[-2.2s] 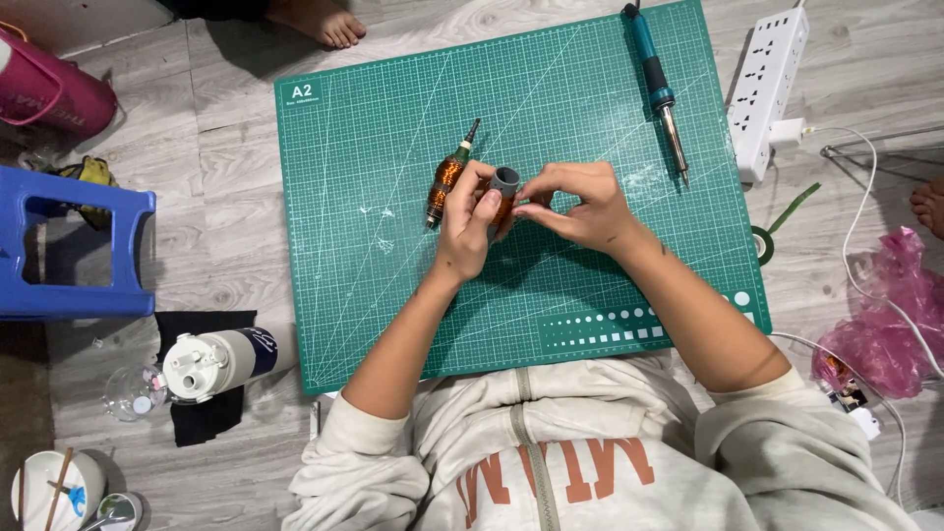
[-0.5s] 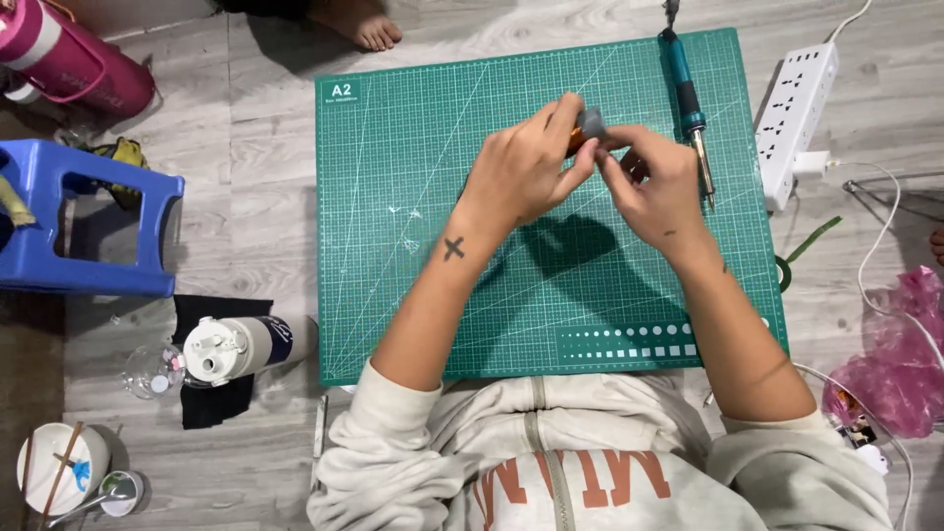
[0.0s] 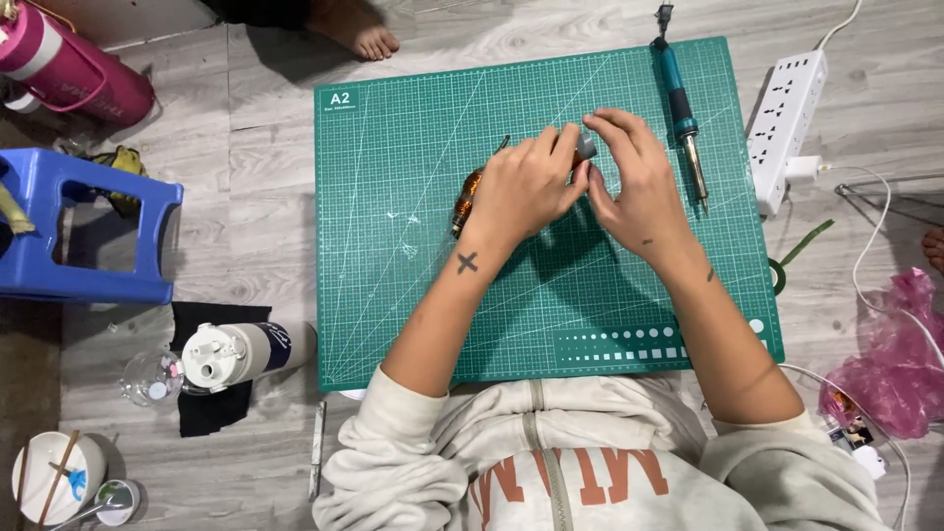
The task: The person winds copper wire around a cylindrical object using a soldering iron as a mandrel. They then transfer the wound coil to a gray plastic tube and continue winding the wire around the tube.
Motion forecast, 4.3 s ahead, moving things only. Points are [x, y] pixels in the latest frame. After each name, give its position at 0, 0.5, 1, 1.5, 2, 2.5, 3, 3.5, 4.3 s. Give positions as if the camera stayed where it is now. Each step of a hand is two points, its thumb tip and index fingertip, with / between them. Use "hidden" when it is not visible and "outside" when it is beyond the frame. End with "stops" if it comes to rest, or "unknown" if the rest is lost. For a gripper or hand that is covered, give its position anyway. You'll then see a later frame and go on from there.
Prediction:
gray plastic tube wound with copper wire: [577, 153] [563, 151] [565, 155] [544, 153] [542, 165] [536, 188] [543, 180] [546, 181] [555, 185]
left hand: [583, 159]/[565, 136] [574, 162]/[556, 128] [573, 153]/[558, 139] [566, 153]/[552, 141] [539, 156]/[555, 151] [530, 160]/[554, 157] [536, 163]/[542, 146] [539, 166]/[544, 163] [551, 178]/[552, 175]
right hand: [590, 161]/[583, 123] [584, 167]/[565, 119] [503, 467]/[442, 448] [555, 318]/[527, 311] [586, 153]/[575, 145] [561, 175]/[563, 179] [574, 169]/[572, 173] [571, 170]/[567, 170] [581, 155]/[578, 155]

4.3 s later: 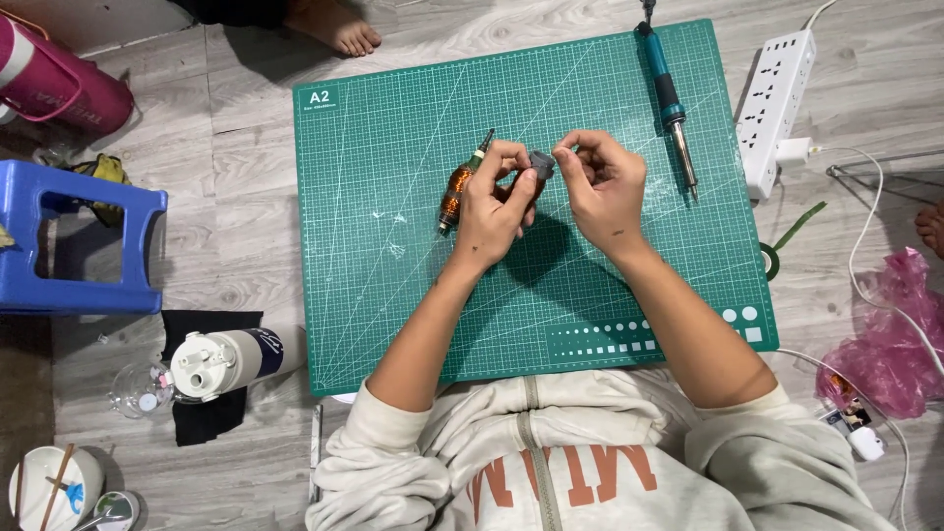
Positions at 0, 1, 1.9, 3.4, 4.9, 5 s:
gray plastic tube wound with copper wire: [531, 178] [538, 209] [522, 207] stops
left hand: [527, 172]/[527, 169] [536, 180]/[561, 175] [542, 197]/[555, 192] [535, 205]/[544, 201] [550, 203]/[563, 201] [548, 202]/[561, 199]
right hand: [556, 146]/[553, 147] [571, 155]/[576, 156] [563, 188]/[564, 190] [551, 208]/[551, 210] [587, 173]/[578, 173] [588, 174]/[580, 174]

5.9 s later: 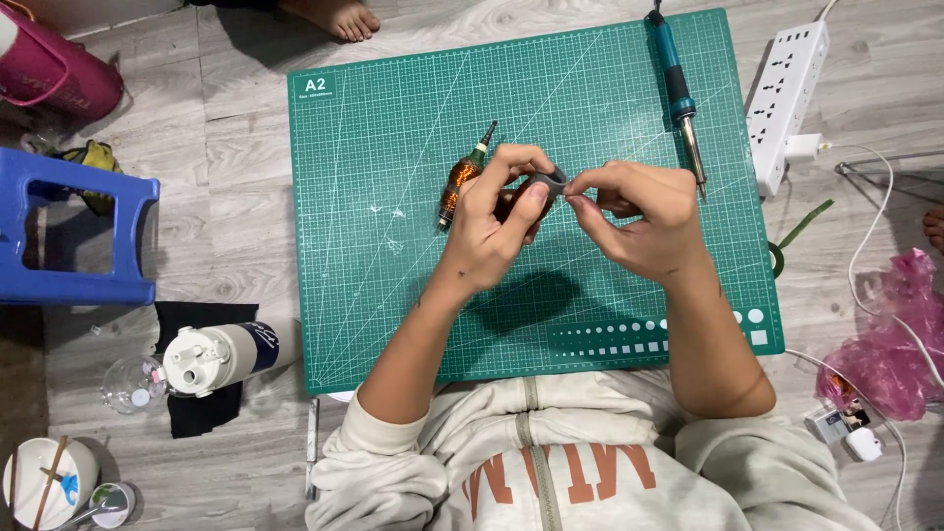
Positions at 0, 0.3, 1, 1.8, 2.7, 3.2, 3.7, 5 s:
gray plastic tube wound with copper wire: [528, 196] [529, 197] [524, 193] [517, 173] stops
left hand: [535, 185]/[550, 171] [537, 185]/[551, 168] [546, 179]/[550, 176] [539, 181]/[545, 166] [533, 166]/[532, 156] [536, 166]/[540, 164] [542, 170]/[545, 169] [525, 167]/[536, 169]
right hand: [576, 184]/[566, 190] [580, 180]/[575, 186] [579, 174]/[572, 174] [561, 181]/[552, 180] [549, 160]/[540, 163] [558, 155]/[555, 157] [554, 157]/[554, 160] [551, 159]/[544, 163]

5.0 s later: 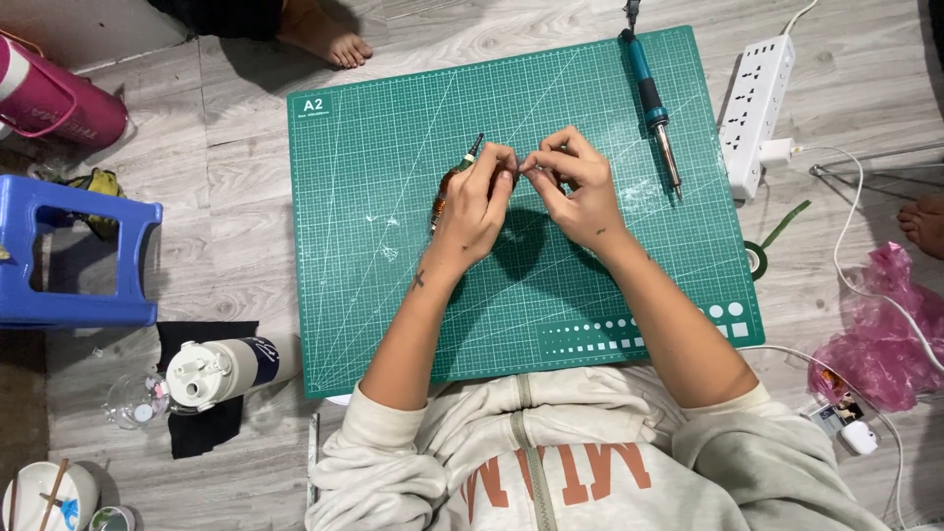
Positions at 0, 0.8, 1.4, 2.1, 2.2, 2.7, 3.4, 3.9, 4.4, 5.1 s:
gray plastic tube wound with copper wire: [499, 180] [499, 176] [508, 196] [498, 199] [498, 199] [498, 186] [482, 170] [494, 176] [486, 172] [483, 173]
left hand: [504, 171]/[514, 173] [499, 168]/[508, 167] [509, 177]/[517, 174] [499, 167]/[508, 162] [500, 168]/[509, 162] [494, 159]/[501, 154] [475, 145]/[479, 141] [510, 166]/[511, 156] [500, 157]/[510, 123] [498, 158]/[506, 119]
right hand: [528, 164]/[522, 167] [528, 161]/[526, 158] [540, 161]/[545, 189] [519, 178]/[516, 176] [520, 174]/[517, 174] [520, 195]/[533, 193] [559, 203]/[561, 230] [518, 184]/[530, 167] [522, 177]/[534, 154] [522, 180]/[532, 152]

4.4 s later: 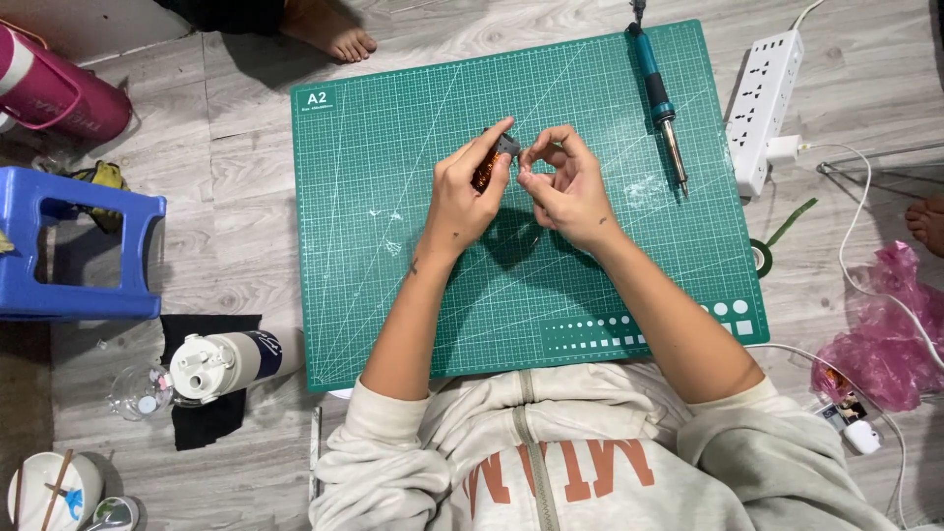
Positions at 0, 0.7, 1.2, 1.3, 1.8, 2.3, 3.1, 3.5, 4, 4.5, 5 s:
gray plastic tube wound with copper wire: [488, 167] [485, 167] [485, 168] [481, 165] [438, 143] [425, 142] [506, 198] [507, 201] [510, 202] [509, 200] [502, 187]
left hand: [503, 152]/[514, 117] [501, 152]/[509, 113] [500, 154]/[511, 118] [497, 152]/[506, 115] [450, 129]/[453, 93] [434, 124]/[429, 87] [513, 163]/[534, 143] [515, 165]/[538, 152] [521, 173]/[543, 159] [517, 170]/[541, 158] [509, 155]/[526, 142]
right hand: [525, 172]/[538, 148] [525, 175]/[536, 146] [523, 178]/[529, 144] [524, 178]/[530, 137] [531, 192]/[533, 136] [597, 156]/[601, 96] [550, 150]/[547, 152] [558, 146]/[556, 152] [547, 152]/[545, 160] [532, 167]/[533, 172] [548, 163]/[545, 149]

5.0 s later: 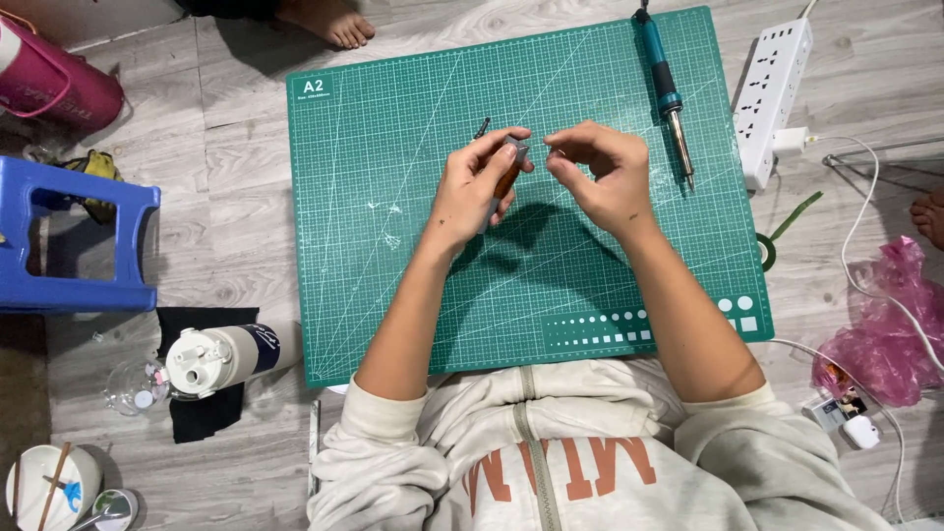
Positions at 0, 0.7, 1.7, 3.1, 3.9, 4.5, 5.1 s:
left hand: [510, 148]/[528, 133] [514, 158]/[535, 139] [518, 152]/[522, 125] [496, 155]/[524, 145] [522, 195]/[521, 159] [527, 180]/[511, 148] [525, 179]/[519, 151]
right hand: [551, 156]/[548, 141] [535, 156]/[538, 159] [522, 166]/[526, 166] [546, 198]/[532, 157] [553, 144]/[552, 147] [567, 144]/[561, 141] [551, 150]/[549, 153]

